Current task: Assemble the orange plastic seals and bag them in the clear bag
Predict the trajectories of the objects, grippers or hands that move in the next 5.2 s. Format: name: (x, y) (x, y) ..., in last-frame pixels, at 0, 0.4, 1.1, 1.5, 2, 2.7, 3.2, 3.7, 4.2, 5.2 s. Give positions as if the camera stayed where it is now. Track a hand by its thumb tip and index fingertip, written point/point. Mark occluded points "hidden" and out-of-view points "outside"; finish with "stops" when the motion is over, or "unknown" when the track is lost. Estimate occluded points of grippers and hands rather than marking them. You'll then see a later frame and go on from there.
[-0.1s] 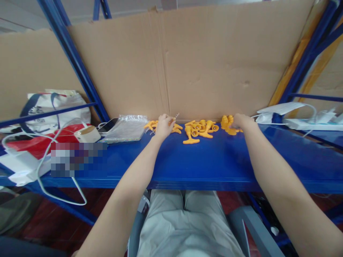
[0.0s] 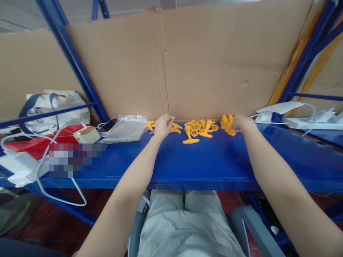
orange T-handle with metal spiral: (191, 141) (191, 141) (191, 141) (191, 141) (191, 141) (189, 131) (186, 128) (181, 122) stops
left hand: (171, 120)/(173, 120) (169, 123)/(171, 121) (173, 130)/(171, 125) (172, 130)/(172, 126) (171, 132)/(176, 131) (174, 123)/(177, 123) (187, 131)/(188, 127) (183, 127)/(184, 124) stops

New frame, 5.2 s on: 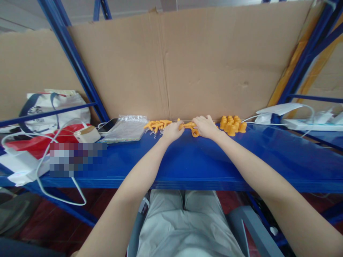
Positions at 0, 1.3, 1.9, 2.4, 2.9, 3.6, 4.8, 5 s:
orange T-handle with metal spiral: (180, 124) (165, 119) (169, 122) (169, 122) (169, 122) hidden hidden hidden
orange plastic sleeve: (191, 125) hidden hidden hidden (239, 130) stops
orange T-handle with metal spiral: hidden hidden hidden hidden hidden (188, 122) (185, 119) (181, 127)
left hand: (183, 127)/(183, 125) (168, 127)/(170, 119) (172, 129)/(174, 127) (175, 131)/(175, 127) (175, 131)/(173, 125) (177, 129)/(177, 121) (180, 130)/(183, 122) (181, 131)/(184, 122)
right hand: (195, 126)/(193, 124) (241, 126)/(240, 123) (239, 126)/(238, 124) (229, 117)/(229, 116) (194, 130)/(193, 126) (195, 129)/(192, 129) (203, 122)/(198, 122) (203, 126)/(201, 123)

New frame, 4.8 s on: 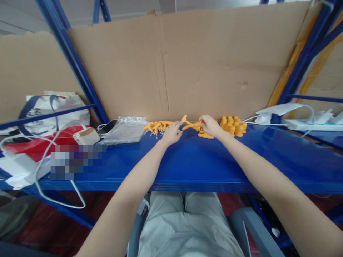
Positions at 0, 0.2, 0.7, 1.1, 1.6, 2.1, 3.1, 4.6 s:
orange T-handle with metal spiral: (184, 120) (181, 128) (177, 125) (188, 129) (187, 127) (174, 125) (169, 120) hidden
orange plastic sleeve: (197, 125) (199, 127) (193, 126) (195, 129) (192, 126) (209, 114) (248, 131) (248, 131)
left hand: (180, 131)/(183, 123) (181, 131)/(184, 122) (184, 128)/(188, 127) (187, 130)/(187, 131) (187, 128)/(187, 129) (180, 123)/(179, 128) (172, 127)/(172, 121) (182, 126)/(185, 118)
right hand: (202, 123)/(198, 123) (203, 127)/(201, 123) (195, 127)/(195, 123) (191, 131)/(189, 128) (192, 127)/(191, 126) (210, 115)/(206, 114) (236, 115)/(240, 115) (194, 130)/(193, 128)

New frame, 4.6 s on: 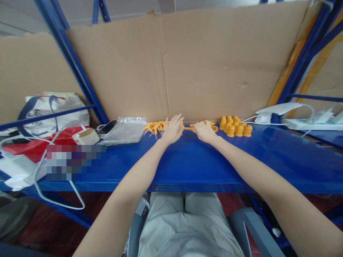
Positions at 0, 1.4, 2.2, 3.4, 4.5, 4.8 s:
orange T-handle with metal spiral: (182, 128) (184, 129) (183, 131) (175, 131) (179, 125) (179, 125)
orange plastic sleeve: (193, 128) (192, 127) (191, 125) (221, 109) hidden hidden
left hand: (182, 126)/(184, 118) (191, 129)/(190, 133) (191, 123)/(192, 129) (183, 122)/(182, 124) (180, 134)/(180, 127) (180, 134)/(180, 129)
right hand: (193, 130)/(193, 129) (193, 125)/(189, 127) (194, 122)/(189, 123) (217, 109)/(217, 107) (227, 121)/(230, 120) (215, 126)/(209, 126)

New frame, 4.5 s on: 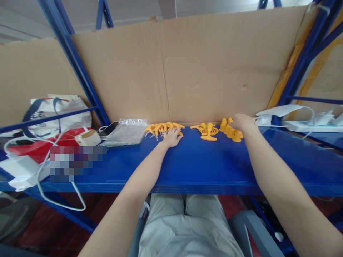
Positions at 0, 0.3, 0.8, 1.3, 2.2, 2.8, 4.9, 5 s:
orange T-handle with metal spiral: (209, 138) (209, 138) (206, 134) (194, 129) (184, 132) (184, 129) (168, 119) (168, 119)
orange plastic sleeve: (209, 128) (209, 128) (205, 129) (201, 130) (194, 130) (195, 129) (226, 137) (226, 138)
left hand: (181, 136)/(180, 129) (180, 135)/(181, 130) (180, 135)/(181, 135) (181, 131)/(183, 125) (187, 133)/(188, 135) (190, 131)/(187, 132) (172, 116)/(169, 121) (172, 117)/(170, 122)
right hand: (227, 122)/(231, 121) (216, 128)/(210, 127) (210, 130)/(206, 131) (199, 130)/(199, 131) (195, 133)/(193, 131) (196, 131)/(195, 129) (220, 133)/(222, 129) (222, 134)/(223, 129)

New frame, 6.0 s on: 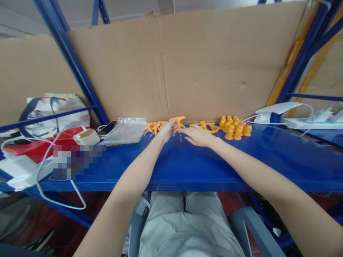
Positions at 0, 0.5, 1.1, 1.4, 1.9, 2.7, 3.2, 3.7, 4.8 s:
orange T-handle with metal spiral: (178, 120) (191, 119) (189, 121) (188, 118) (173, 120) (175, 124) hidden hidden hidden
orange T-handle with metal spiral: (193, 125) (193, 125) (193, 125) (193, 125) (193, 125) (193, 125) (182, 120) (183, 127) (183, 131)
orange plastic sleeve: hidden hidden hidden hidden (202, 126) (203, 125) (192, 124) (193, 129) (192, 126)
left hand: (179, 115)/(174, 124) (191, 126)/(187, 133) (192, 132)/(188, 136) (192, 130)/(189, 132) (177, 129)/(176, 131) (177, 131)/(176, 133) (181, 128)/(185, 123) (183, 130)/(185, 131) (191, 127)/(189, 131)
right hand: (185, 137)/(177, 132) (193, 127)/(188, 124) (192, 130)/(188, 127) (193, 130)/(185, 123) (203, 129)/(199, 124) (197, 132)/(196, 128) (195, 127)/(191, 127) (192, 132)/(189, 126) (192, 125)/(189, 126)

